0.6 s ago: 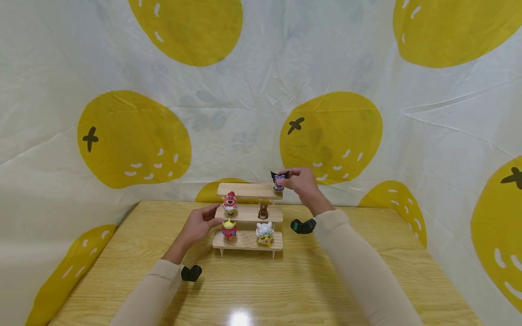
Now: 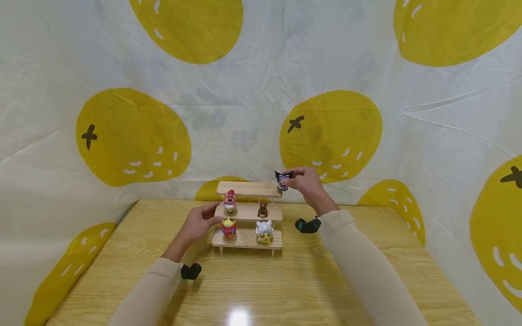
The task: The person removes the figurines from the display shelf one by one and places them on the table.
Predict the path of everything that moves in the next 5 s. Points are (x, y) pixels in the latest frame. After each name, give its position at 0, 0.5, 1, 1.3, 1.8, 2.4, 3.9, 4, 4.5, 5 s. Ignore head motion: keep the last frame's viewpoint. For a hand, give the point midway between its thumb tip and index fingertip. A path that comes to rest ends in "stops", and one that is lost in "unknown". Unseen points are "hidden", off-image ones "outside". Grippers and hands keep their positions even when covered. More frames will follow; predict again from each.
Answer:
black and purple Kuromi figurine: (283, 181) (287, 182) (290, 185) (292, 186) (295, 187) (298, 190) (301, 197) (301, 197) (301, 200) (301, 203)
right hand: (287, 177) (291, 179) (294, 181) (296, 182) (299, 183) (303, 186) (306, 193) (305, 194) (306, 197) (306, 200)

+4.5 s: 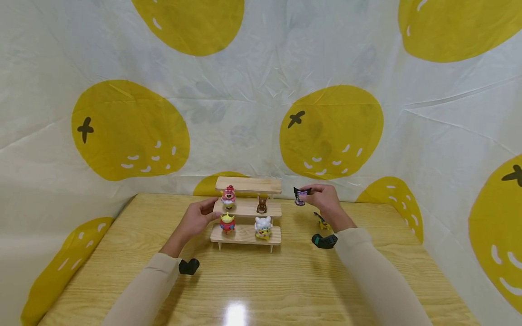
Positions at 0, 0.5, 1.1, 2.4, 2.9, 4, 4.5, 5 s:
black and purple Kuromi figurine: (300, 197) (301, 199) (300, 202) (303, 207) (304, 210) stops
right hand: (305, 193) (305, 196) (305, 199) (308, 204) (308, 206) stops

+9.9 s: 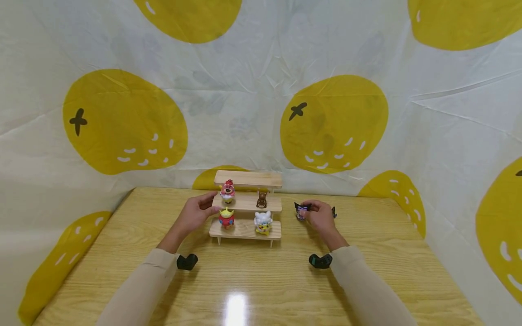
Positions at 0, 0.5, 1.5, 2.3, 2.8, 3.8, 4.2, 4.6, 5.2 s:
small brown figurine: (262, 199) (262, 199) (262, 199) (262, 199) (262, 200) (266, 201) (273, 201) (280, 202) (289, 204)
right hand: (307, 208) (308, 206) (305, 194) (275, 197) (268, 194) (271, 195) (279, 194) (286, 195) (295, 198)

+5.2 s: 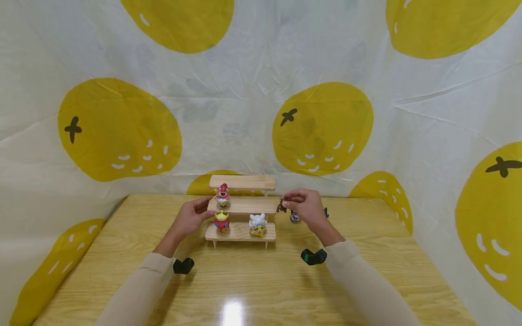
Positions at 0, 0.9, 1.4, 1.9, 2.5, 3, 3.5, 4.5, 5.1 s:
small brown figurine: (282, 206) (296, 210) (304, 213) (308, 215) (313, 217) (316, 219) (317, 220) (320, 223) (321, 224)
right hand: (288, 200) (302, 205) (309, 208) (315, 210) (320, 212) (323, 214) (324, 216) (327, 219) (328, 221)

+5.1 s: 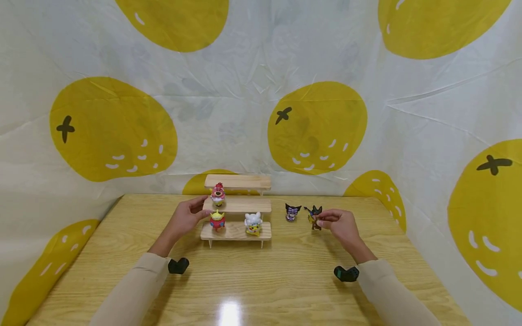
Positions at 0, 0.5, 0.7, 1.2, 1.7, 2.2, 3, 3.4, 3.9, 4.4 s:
right hand: (323, 219) (322, 220) (322, 221) (322, 223) (322, 224) (322, 225) (324, 226) (327, 224) (332, 211) (321, 207)

